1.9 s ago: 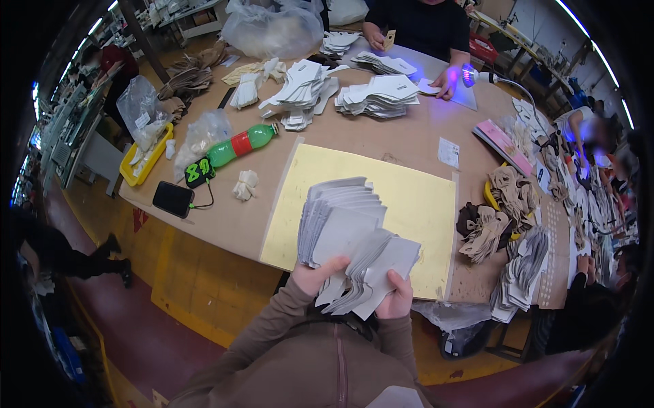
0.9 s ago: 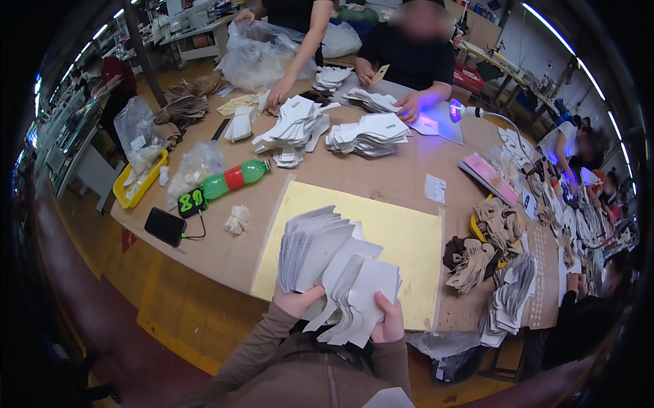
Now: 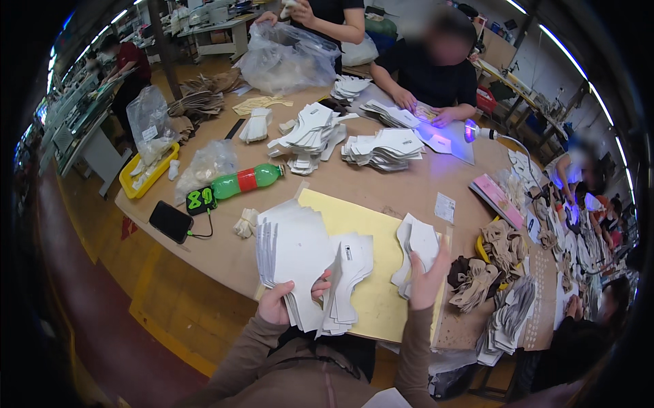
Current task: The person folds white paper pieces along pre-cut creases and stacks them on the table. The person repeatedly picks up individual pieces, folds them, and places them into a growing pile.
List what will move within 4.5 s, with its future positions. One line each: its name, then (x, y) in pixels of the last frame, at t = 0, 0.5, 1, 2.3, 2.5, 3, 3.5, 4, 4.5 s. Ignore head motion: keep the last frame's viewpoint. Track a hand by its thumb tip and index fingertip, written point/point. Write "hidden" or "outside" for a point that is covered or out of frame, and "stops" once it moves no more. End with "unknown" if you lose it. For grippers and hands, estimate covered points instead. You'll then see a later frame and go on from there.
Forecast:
thick stack of white cut pieces: (292, 253) (294, 250) (307, 254) (361, 285) (370, 287) (335, 272) (367, 306) (368, 308) (391, 324)
left hand: (289, 281)/(310, 263) (296, 275)/(302, 261) (308, 280)/(301, 265) (345, 310)/(344, 291) (337, 303)/(342, 286) (327, 297)/(327, 281) (339, 311)/(348, 301) (343, 318)/(353, 314) (364, 344)/(375, 326)
right hand: (411, 260)/(437, 241) (308, 312)/(332, 274) (327, 304)/(366, 274) (395, 297)/(395, 289) (416, 296)/(415, 284) (442, 310)/(447, 292) (394, 315)/(414, 292) (380, 321)/(396, 294) (390, 327)/(382, 304)

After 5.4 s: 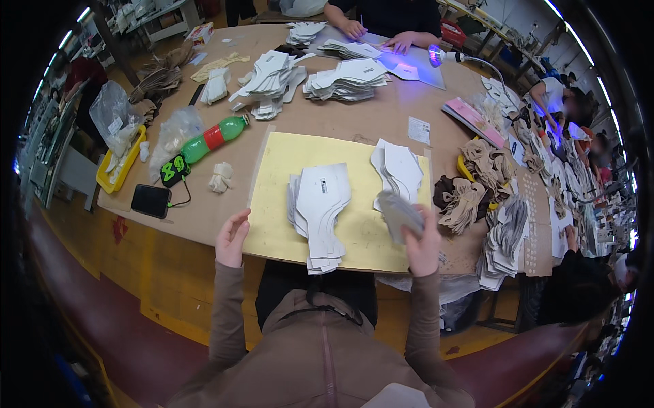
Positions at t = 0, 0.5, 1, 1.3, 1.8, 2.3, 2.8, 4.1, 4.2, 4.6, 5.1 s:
stack of white cut pieces with printed logo: (320, 209) (320, 209) (320, 209) (320, 209) (320, 209) (320, 209) (320, 209) (391, 204) (390, 201) (380, 187) (383, 180)
thick stack of white cut pieces: (401, 216) (392, 166) (356, 154) (366, 144) (386, 164) (377, 145) (390, 140) stops
left hand: (248, 223)/(248, 211) (261, 228)/(265, 220) (273, 227)/(278, 218) (266, 233)/(270, 224) (258, 228)/(261, 221) (252, 231)/(255, 225) (245, 236)/(249, 228) (328, 242)/(332, 224) (322, 242)/(327, 227) (299, 236)/(304, 228) (298, 238)/(305, 229)
right hand: (407, 226)/(418, 206) (389, 165)/(414, 151) (362, 170)/(369, 142) (370, 156)/(376, 134) (385, 160)/(398, 156) (382, 152)/(383, 126) (392, 123)/(399, 105) (401, 215)/(405, 179) (399, 215)/(406, 182) (392, 193)/(395, 156) (387, 183)/(391, 166)

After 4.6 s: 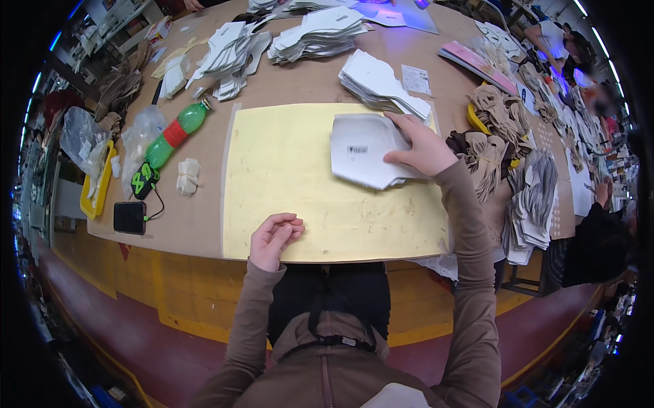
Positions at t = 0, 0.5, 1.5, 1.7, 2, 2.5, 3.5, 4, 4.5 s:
single white cut piece with printed logo: hidden (364, 143) (347, 230) (346, 233) (347, 236) (347, 235) (355, 228) stops
left hand: (287, 227)/(293, 216) (286, 230)/(294, 218) (324, 250)/(326, 236) (324, 251)/(327, 237) (323, 255)/(332, 237) (326, 257)/(338, 234) (325, 239)/(322, 222) (323, 239)/(322, 222) (324, 248)/(332, 235)
right hand: (393, 158)/(389, 113) (384, 147)/(386, 125) (361, 251)/(350, 235) (360, 251)/(351, 238) (360, 255)/(350, 242) (361, 251)/(352, 236) (467, 297)/(475, 281) unknown

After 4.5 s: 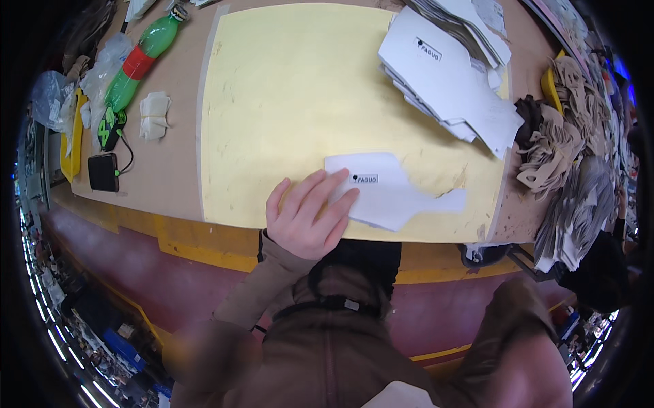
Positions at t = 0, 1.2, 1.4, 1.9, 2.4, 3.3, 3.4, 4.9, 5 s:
single white cut piece with printed logo: (380, 191) (381, 199) (379, 196) (383, 194) (406, 221) (398, 214) (398, 215) (375, 215) (381, 220)
left hand: (337, 209)/(349, 193) (332, 215)/(351, 194) (331, 214)/(351, 192) (332, 193)/(330, 163) (364, 256)/(374, 244) (329, 252)/(340, 247) (330, 252)/(340, 249) (310, 183)/(318, 172) (302, 177)/(311, 164)

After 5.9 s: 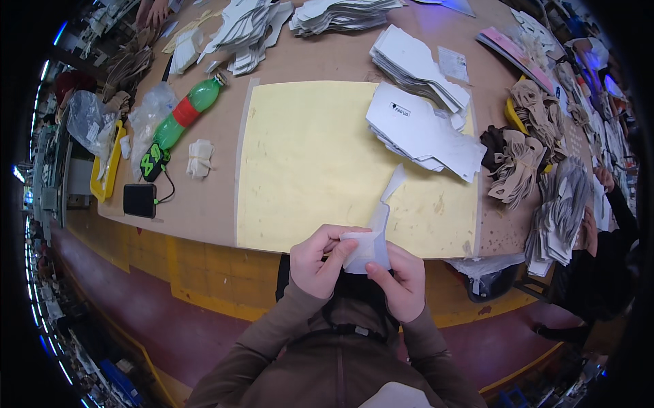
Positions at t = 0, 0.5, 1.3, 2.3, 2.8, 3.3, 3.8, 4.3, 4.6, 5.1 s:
single white cut piece with printed logo: (371, 243) (357, 240) (380, 219) (386, 223) (387, 220) (387, 222) (389, 224) (381, 223) (375, 221) (364, 228)
left hand: (348, 241)/(350, 236) (318, 206)/(320, 206) (345, 239)/(348, 221) (368, 265)/(377, 254) (370, 262)/(373, 250) (362, 266)/(371, 256) (365, 267)/(372, 257) (363, 271)/(368, 261) (361, 273)/(368, 268) (356, 274)/(356, 263)
right hand: (366, 263)/(365, 261) (380, 271)/(373, 269) (396, 258)/(390, 249) (379, 273)/(377, 256) (379, 270)/(379, 259) (376, 275)/(374, 261) (373, 278)/(373, 262) (373, 276)/(373, 267) (374, 281)/(371, 272) (371, 283)/(366, 271)

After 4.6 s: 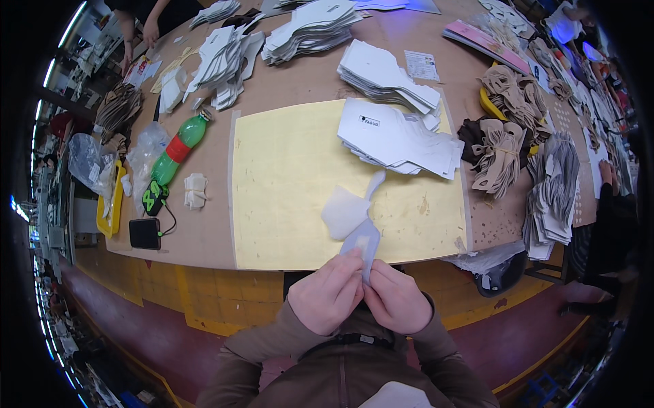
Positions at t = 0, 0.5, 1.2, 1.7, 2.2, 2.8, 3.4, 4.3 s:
single white cut piece with printed logo: (359, 231) (348, 238) (352, 232) (333, 214) (317, 209) (308, 206) (343, 235) (339, 220)
left hand: (352, 281)/(356, 276) (347, 283)/(344, 272) (352, 274)/(353, 260) (347, 245)/(338, 246) (339, 242)/(335, 235) (341, 247)/(333, 242) (331, 274)/(334, 264) (337, 260)/(330, 252)
right hand: (366, 288)/(362, 279) (361, 290)/(355, 279) (366, 277)/(355, 265) (329, 251)/(320, 236) (317, 244)/(309, 233) (314, 244)/(304, 236) (346, 281)/(341, 271) (348, 264)/(348, 262)

